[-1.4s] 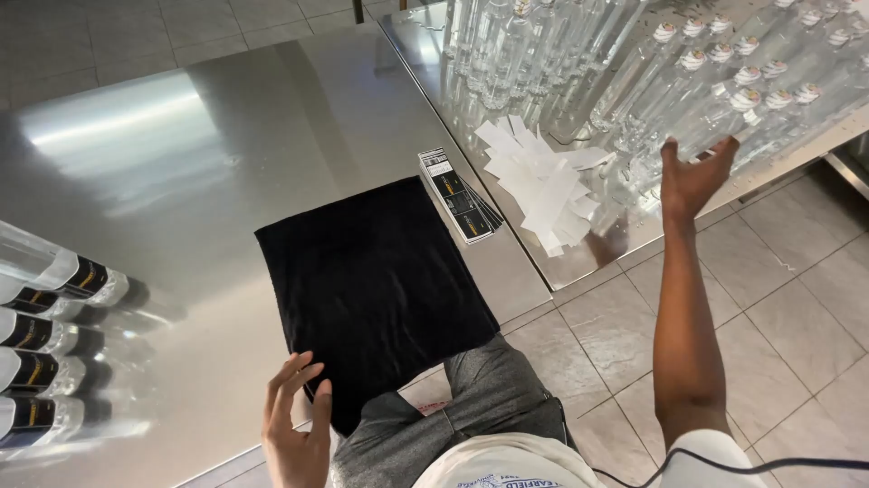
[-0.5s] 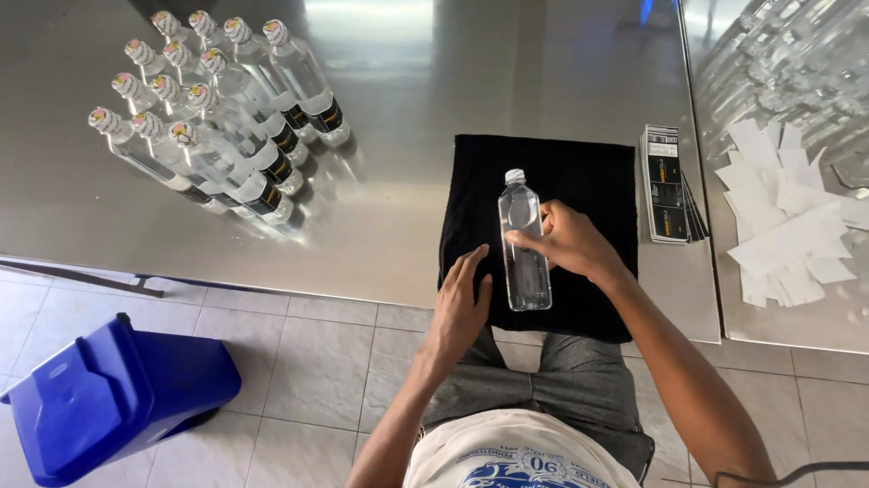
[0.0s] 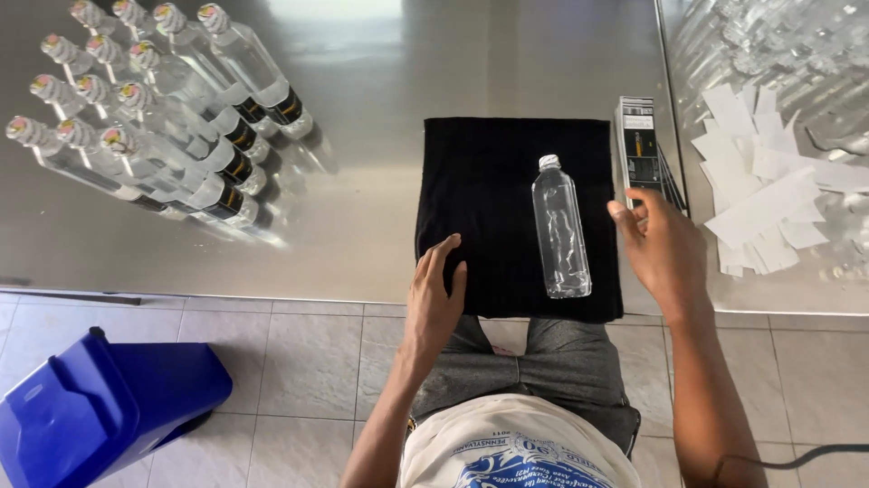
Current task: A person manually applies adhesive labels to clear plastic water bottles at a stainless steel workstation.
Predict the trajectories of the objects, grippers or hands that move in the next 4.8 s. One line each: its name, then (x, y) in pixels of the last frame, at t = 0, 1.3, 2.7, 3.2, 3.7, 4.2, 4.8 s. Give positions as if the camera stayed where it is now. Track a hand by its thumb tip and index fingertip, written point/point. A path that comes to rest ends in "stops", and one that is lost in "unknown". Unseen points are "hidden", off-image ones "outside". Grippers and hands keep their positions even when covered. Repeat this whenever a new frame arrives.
black adhesive bottle label: (639, 152) (639, 152) (570, 257) (579, 287) (573, 307) (567, 311) (568, 302)
left hand: (461, 266)/(459, 235) (482, 277)/(501, 243) (494, 248)/(489, 234) (541, 291)/(538, 274) (549, 290)/(549, 278) (563, 302)/(565, 291) (523, 283)/(527, 274)
right hand: (609, 207)/(627, 197) (569, 220)/(579, 196) (638, 290)/(649, 279) (549, 293)/(567, 257) (552, 305)/(561, 274) (570, 288)/(564, 275) (619, 288)/(610, 286)

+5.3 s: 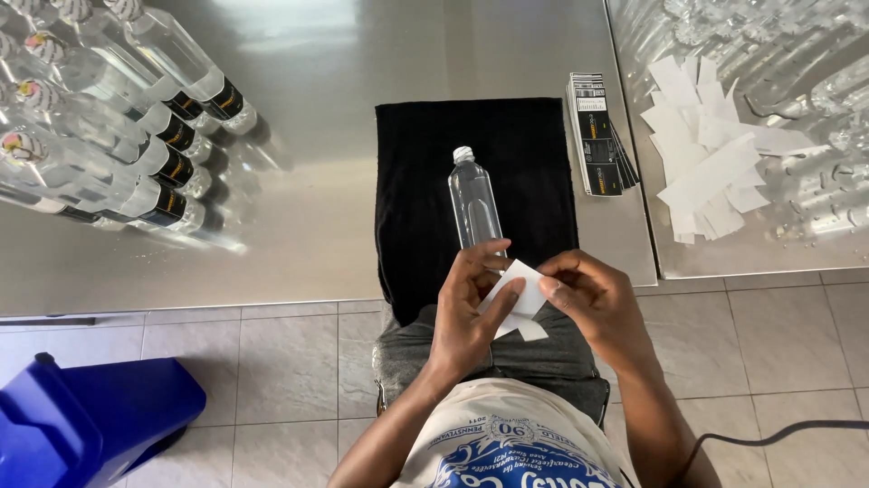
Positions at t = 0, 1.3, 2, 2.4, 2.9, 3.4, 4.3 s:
black adhesive bottle label: (517, 298) (821, 263) (726, 216) (540, 187) (497, 211) (496, 291) (493, 253)
white label backing strip: hidden (659, 150) (764, 118) stops
left hand: (521, 283)/(508, 245) (603, 100)/(609, 113) (657, 201)/(658, 180) (544, 234)/(515, 173) (470, 220)/(458, 195) (508, 260)/(498, 199) (448, 254)/(451, 265)
right hand: (541, 285)/(539, 281) outside (791, 238)/(782, 216) (587, 252)/(572, 162) (569, 287)/(556, 289) (522, 272)/(516, 256) (531, 250)/(526, 258)

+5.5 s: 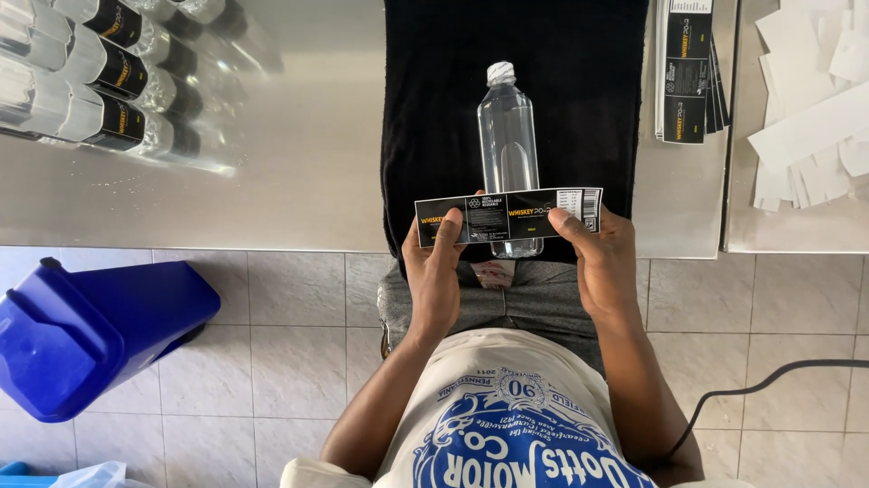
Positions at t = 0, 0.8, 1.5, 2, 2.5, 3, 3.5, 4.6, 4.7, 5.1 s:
clear plastic water bottle: (509, 163) (509, 163) (509, 163) (509, 163) (505, 165) (487, 215) (496, 236) (636, 201) (680, 213) (659, 273)
black adhesive bottle label: (508, 217) (509, 219) (513, 217) (505, 219) (508, 219) (535, 282) (552, 303) (534, 268) (552, 213) (548, 212)
left hand: (457, 210)/(464, 206) (457, 215)/(462, 210) (467, 213)/(471, 209) (462, 217)/(465, 213) (395, 248)/(449, 204) (453, 214)/(416, 87) (522, 225)/(479, 184) (677, 312)/(613, 175) (592, 311)/(588, 291) (575, 266)/(542, 241)
right hand: (550, 209)/(552, 213) (550, 213)/(552, 215) (551, 214)/(550, 211) (546, 240)/(601, 179) (531, 253)/(574, 189) (570, 313)/(588, 201) (515, 298)/(606, 229) (596, 260)/(650, 155) (638, 210)/(700, 155) (627, 318)/(706, 281)

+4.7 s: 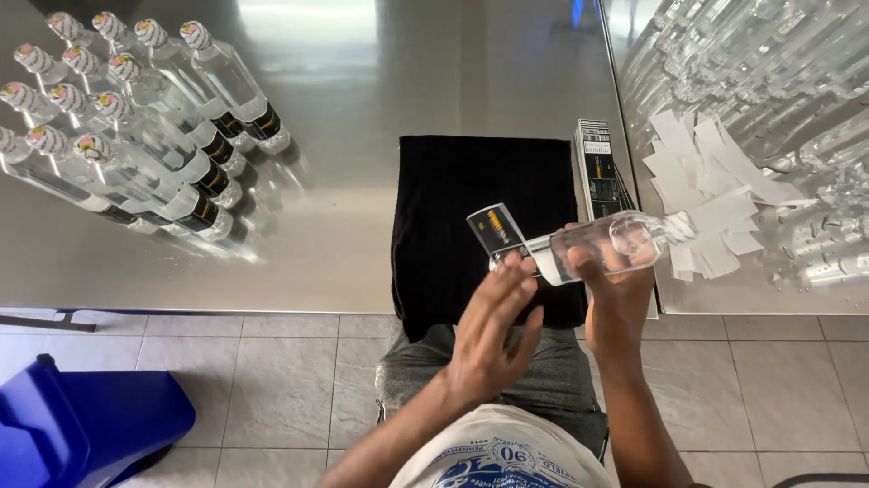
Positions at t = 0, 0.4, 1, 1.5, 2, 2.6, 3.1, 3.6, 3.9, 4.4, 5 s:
clear plastic water bottle: (595, 249) (594, 297) (533, 369) (519, 385) (517, 389) (511, 392) (517, 400) (530, 393) (381, 257) (245, 148) (219, 128)
black adhesive bottle label: (513, 248) (512, 254) (519, 284) (518, 314) (509, 322) (506, 333) (504, 336) (496, 337) (386, 258) (268, 173) (247, 160)
left hand: (546, 309)/(535, 277) (540, 306)/(512, 280) (522, 317)/(507, 292) (523, 332)/(521, 317) (537, 336)/(531, 330) (523, 328)/(520, 302) (526, 333)/(519, 342) (514, 360)/(500, 347) (413, 263)/(352, 238) (291, 164)/(218, 153) (255, 168)/(251, 175)
right hand: (567, 246)/(600, 217) (566, 304)/(610, 278) (492, 380)/(545, 369) (519, 400)/(516, 411) (504, 417)/(505, 434) (494, 421)/(500, 437) (500, 437)/(505, 449) (510, 419)/(519, 379) (451, 346)/(461, 272) (547, 317)/(561, 276) (565, 310)/(576, 282)

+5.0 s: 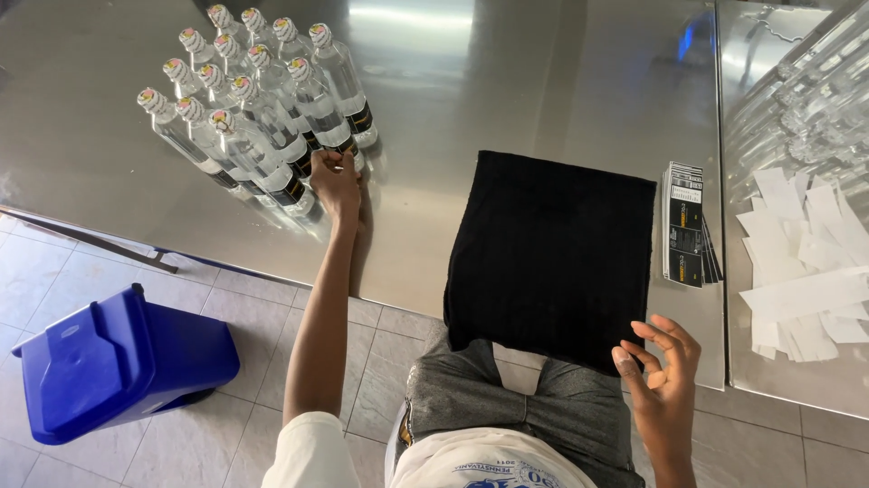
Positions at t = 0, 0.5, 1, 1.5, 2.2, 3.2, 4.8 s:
clear plastic water bottle: hidden hidden outside outside (484, 258) (613, 272) (575, 263)
left hand: (346, 154)/(340, 160) (369, 176)/(372, 167) (464, 287)/(466, 284) (465, 318)/(469, 310) (452, 300)/(455, 269) (570, 320)/(580, 290) (654, 444)/(673, 345)
right hand: (620, 354)/(639, 327) (704, 357)/(718, 342) outside outside (475, 239)/(506, 226) (617, 287)/(645, 265) (715, 345)/(658, 266)

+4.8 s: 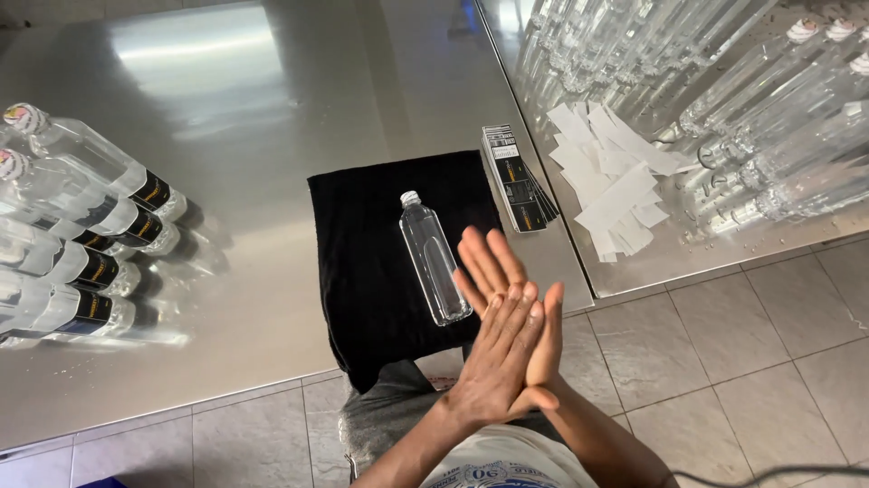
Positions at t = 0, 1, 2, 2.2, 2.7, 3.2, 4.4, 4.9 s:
black adhesive bottle label: (516, 180) (523, 184) (475, 322) (475, 326) (485, 332) (437, 332) (529, 342) (843, 339)
left hand: (546, 398)/(530, 298) (395, 339)/(427, 355) (455, 311)/(453, 298) (458, 316)/(457, 304) (467, 323)/(467, 307) (415, 306)/(409, 279) (525, 328)/(534, 321) (561, 139)/(565, 140)
right hand: (554, 290)/(489, 236) (554, 225)/(544, 209) (457, 327)/(464, 293) (461, 331)/(463, 300) (488, 318)/(489, 305) (513, 352)/(496, 327) (550, 349)/(547, 340) outside/(865, 400)

